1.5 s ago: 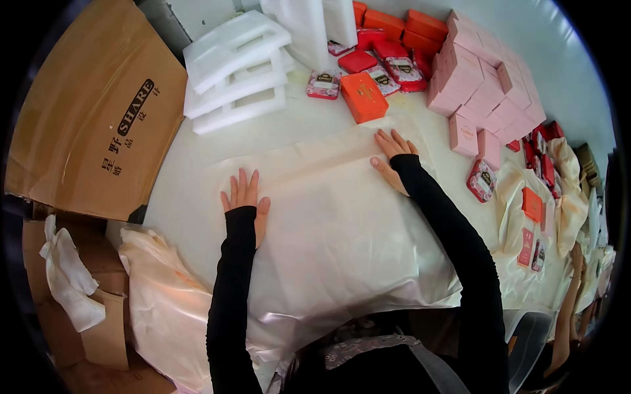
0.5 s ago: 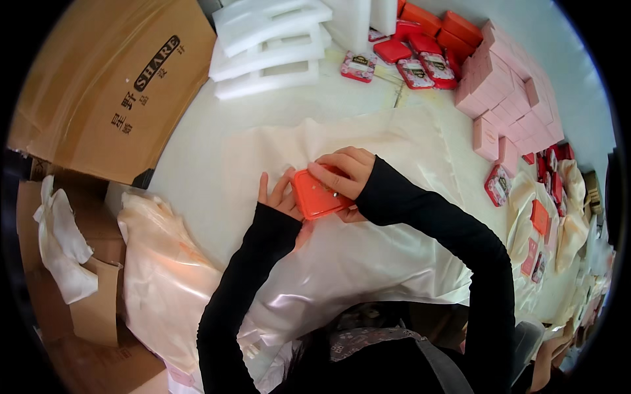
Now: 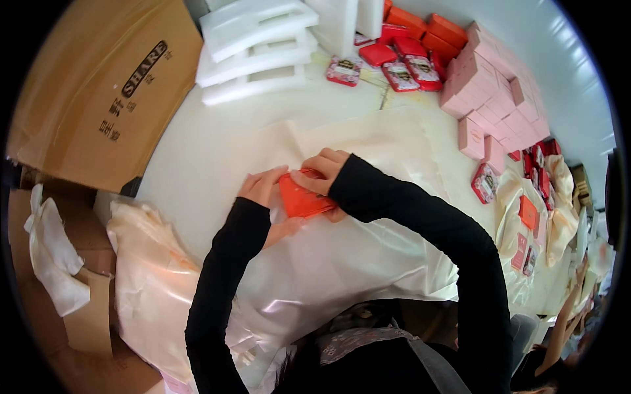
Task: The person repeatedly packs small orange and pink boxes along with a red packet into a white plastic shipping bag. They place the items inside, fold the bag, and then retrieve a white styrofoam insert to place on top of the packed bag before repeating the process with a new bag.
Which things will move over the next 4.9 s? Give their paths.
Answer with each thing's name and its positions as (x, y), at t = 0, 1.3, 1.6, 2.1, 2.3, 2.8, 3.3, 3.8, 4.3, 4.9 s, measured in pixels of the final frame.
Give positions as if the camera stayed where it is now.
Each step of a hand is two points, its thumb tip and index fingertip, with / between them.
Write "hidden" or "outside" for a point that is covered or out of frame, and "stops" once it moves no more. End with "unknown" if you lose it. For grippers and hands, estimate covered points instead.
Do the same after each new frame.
orange rectangular tin: (306, 195) (319, 184) stops
small pink box: (471, 139) (402, 166) (378, 173) (378, 174) stops
floral patterned tin: (484, 183) (484, 183) (484, 183) (484, 183) (478, 182) (398, 251) (389, 243) (380, 245) (387, 237) (387, 237)
left hand: (297, 222)/(282, 170) (363, 218)/(369, 193) (352, 211)/(360, 192) (377, 192)/(365, 150) (367, 202)/(365, 153) (356, 278)/(357, 253) (368, 266)/(365, 222) (321, 220)/(331, 203) (324, 229)/(331, 197) (381, 316)/(382, 274)
right hand: (335, 208)/(297, 179) (408, 171)/(413, 137) (368, 195)/(377, 158) (360, 199)/(375, 163) (451, 183)/(464, 168) (391, 273)/(390, 236) (384, 272)/(377, 229) (375, 276)/(386, 224) (475, 340)/(487, 339) (480, 323)/(470, 302)

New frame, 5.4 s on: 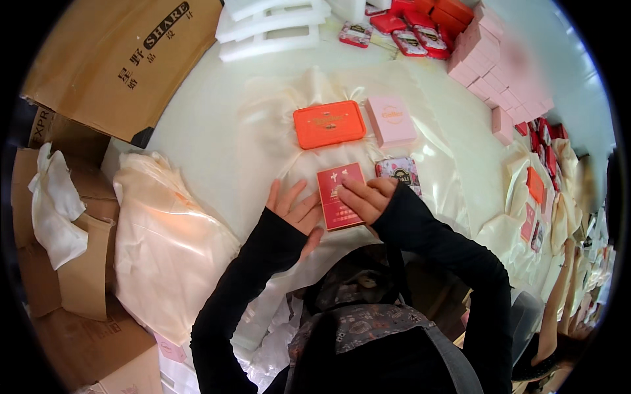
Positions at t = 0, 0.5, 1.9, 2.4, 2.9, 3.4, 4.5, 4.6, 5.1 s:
orange rectangular tin: (329, 124) (329, 124) (329, 124) (329, 124) (325, 124) (527, 159) (548, 178) stops
small pink box: (391, 120) (391, 120) hidden hidden (388, 122) (556, 188) (559, 195) stops
floral patterned tin: (398, 175) (398, 175) (398, 175) (398, 175) (397, 183) (542, 232) (552, 232) stops
red pack with gold lettering: (343, 196) (337, 196) (338, 193) (338, 193) (331, 192) (513, 212) (542, 217) stops
cream satin cloth: (350, 163) (350, 163) (350, 163) (350, 163) (356, 160) (523, 200) (536, 199) stops
white foam insert tray: (271, 5) (271, 5) (271, 5) (271, 5) (271, 5) (271, 5) (271, 5) (271, 5) outside
left hand: (317, 230)/(323, 200) (327, 229)/(320, 172) (343, 127)/(341, 100) (327, 117)/(325, 93) (278, 159)/(280, 156) (490, 203)/(493, 177) (217, 218)/(206, 208) (212, 234)/(204, 232) (189, 246)/(176, 240)
right hand: (370, 211)/(348, 187) (355, 223)/(340, 176) (357, 121)/(374, 88) (364, 97)/(394, 64) (418, 145)/(416, 138) (542, 241)/(549, 226) (488, 163)/(486, 154) (411, 107)/(402, 95) (293, 15)/(280, 4)

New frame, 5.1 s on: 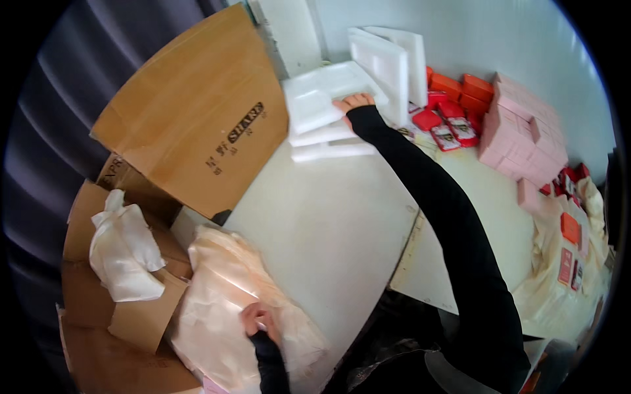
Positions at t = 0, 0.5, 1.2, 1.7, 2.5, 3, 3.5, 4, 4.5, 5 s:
white foam insert tray: (330, 95) (412, 247) (388, 244) (402, 240) (402, 240) (402, 240) (402, 240) (402, 240) (402, 240) hidden
cream satin cloth: (237, 305) (237, 305) (237, 305) (235, 315) (236, 319) (236, 320) (232, 283) (267, 121) (394, 202) (397, 247)
left hand: (263, 314)/(252, 307) (194, 346)/(179, 335) (175, 390)/(159, 381) (289, 347)/(287, 344) (296, 364)/(291, 361) (277, 355)/(275, 353) (185, 336)/(182, 322) (138, 107)/(132, 104) (279, 275)/(295, 266) (297, 333)/(309, 326)
right hand: (349, 121)/(338, 110) (442, 271)/(429, 267) (438, 251)/(428, 248) (381, 298)/(370, 293) (317, 345)/(317, 340) (303, 350)/(298, 333) (264, 251)/(255, 246) (422, 25)/(411, 16) (512, 226)/(506, 225) (492, 317)/(495, 309)

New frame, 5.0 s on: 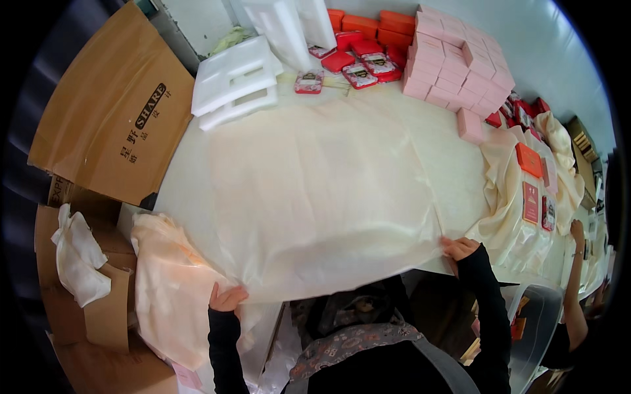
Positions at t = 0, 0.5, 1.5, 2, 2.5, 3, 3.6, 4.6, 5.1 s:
orange rectangular tin: (397, 21) (397, 21) (399, 21) (401, 27) (282, 159) (281, 169) (281, 170) (395, 112) (455, 136)
left hand: (237, 302)/(246, 293) (266, 168)/(263, 146) (270, 200)/(276, 187) (280, 202)/(283, 187) (282, 200)/(270, 175) (279, 192)/(265, 155) (278, 199)/(268, 160) (314, 171)/(313, 144) (257, 215)/(241, 204)
right hand: (448, 262)/(449, 253) (347, 141)/(347, 123) (374, 35)/(377, 25) (401, 22)/(401, 8) (304, 175)/(277, 140) (302, 183)/(276, 151) (289, 188)/(276, 153) (392, 118)/(409, 94) (446, 146)/(458, 120)

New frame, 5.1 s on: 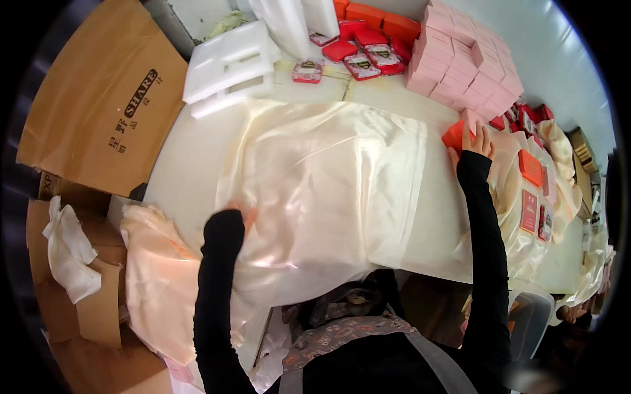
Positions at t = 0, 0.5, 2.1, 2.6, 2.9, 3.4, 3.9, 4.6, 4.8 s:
cream satin cloth: (320, 192) (327, 202) (316, 228) (306, 210) (319, 210) (324, 198) (325, 193) stops
orange rectangular tin: (457, 137) (468, 148) (468, 148) (468, 148) (468, 148) (468, 148) (468, 148) (468, 148) (463, 144)
left hand: (248, 208)/(233, 196) (227, 192)/(221, 191) (187, 192)/(186, 192) (220, 174)/(205, 155) (261, 187)/(268, 163) (243, 222)/(231, 192) (249, 155)/(242, 136) (259, 171)/(254, 147) (278, 196)/(275, 175)
right hand: (447, 146)/(462, 120) (417, 133)/(415, 135) (401, 141)/(411, 137) (355, 176)/(347, 144) (352, 154)/(335, 131) (372, 139)/(379, 118) (350, 119)/(356, 105) (434, 125)/(447, 103) (463, 158)/(478, 133)

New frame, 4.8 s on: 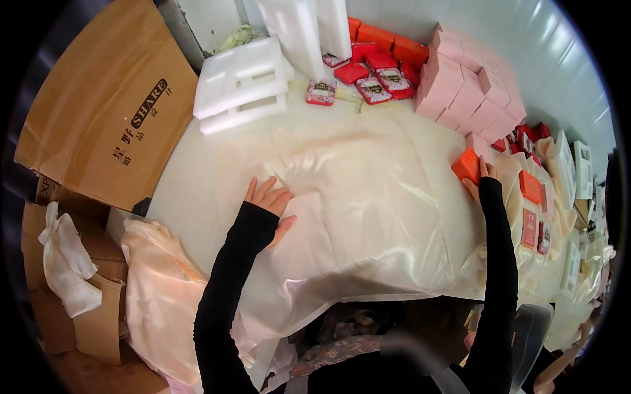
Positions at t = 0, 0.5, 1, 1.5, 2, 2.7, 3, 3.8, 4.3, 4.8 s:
orange rectangular tin: (468, 167) (288, 176) (292, 183) (298, 176) stops
small pink box: (479, 147) (479, 147) (479, 147) (473, 145) (434, 171) (386, 164) (358, 170) stops
floral patterned tin: (320, 92) (320, 92) (320, 92) (320, 92) (320, 92) (320, 92) (320, 92) (321, 92) (368, 229) (360, 228)
left hand: (290, 219)/(288, 197) (296, 217)/(279, 178) (288, 189)/(281, 168) (289, 199)/(278, 160) (378, 200)/(374, 170) (350, 209)/(348, 189) (340, 203)/(337, 178) (342, 196)/(336, 152) (343, 277)/(343, 250) (350, 256)/(344, 207)
right hand: (466, 180)/(481, 155) (314, 197)/(292, 160) (304, 209)/(292, 168) (455, 144)/(475, 134) (459, 166)/(432, 167) (379, 195)/(379, 149) (360, 200)/(346, 169) (325, 112)/(333, 94) (361, 215)/(357, 197) (362, 254)/(358, 212)

